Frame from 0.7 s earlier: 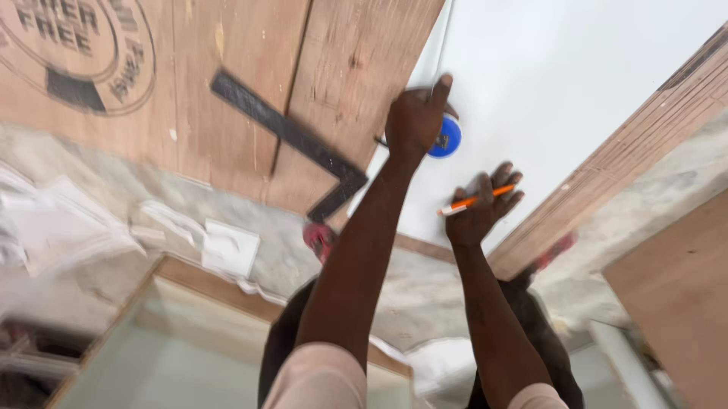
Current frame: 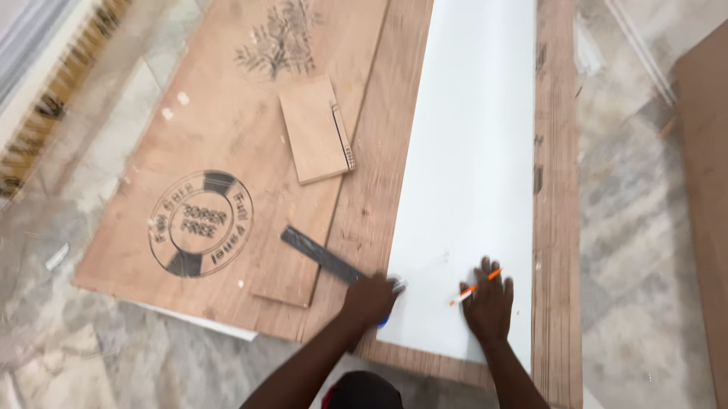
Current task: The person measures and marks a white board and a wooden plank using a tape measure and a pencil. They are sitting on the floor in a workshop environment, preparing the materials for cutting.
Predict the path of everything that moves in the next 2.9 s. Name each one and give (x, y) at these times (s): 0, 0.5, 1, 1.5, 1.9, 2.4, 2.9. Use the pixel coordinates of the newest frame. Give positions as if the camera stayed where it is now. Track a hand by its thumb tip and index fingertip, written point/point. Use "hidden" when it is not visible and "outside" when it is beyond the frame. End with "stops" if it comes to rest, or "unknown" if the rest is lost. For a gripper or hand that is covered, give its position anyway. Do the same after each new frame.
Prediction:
blue tape measure: (382, 318) (398, 287) (385, 268) (389, 261) (392, 254) (396, 244) (448, 331)
orange pencil: (475, 286) (486, 313) (499, 316) (506, 322) (506, 326) (505, 334) (502, 344)
black metal try square: (333, 264) (333, 264) (333, 264) (357, 255) (328, 204) (322, 194) (322, 194)
left hand: (402, 285)/(396, 283) (400, 281)/(416, 271) (385, 265)/(394, 262) (388, 280)/(401, 262) (343, 240)/(358, 234) (411, 217)/(412, 189) (461, 311)/(456, 298)
right hand: (462, 284)/(478, 269) (466, 321)/(497, 289) (477, 324)/(504, 294) (480, 327)/(506, 301) (480, 327)/(505, 304) (479, 336)/(503, 316) (481, 336)/(501, 319)

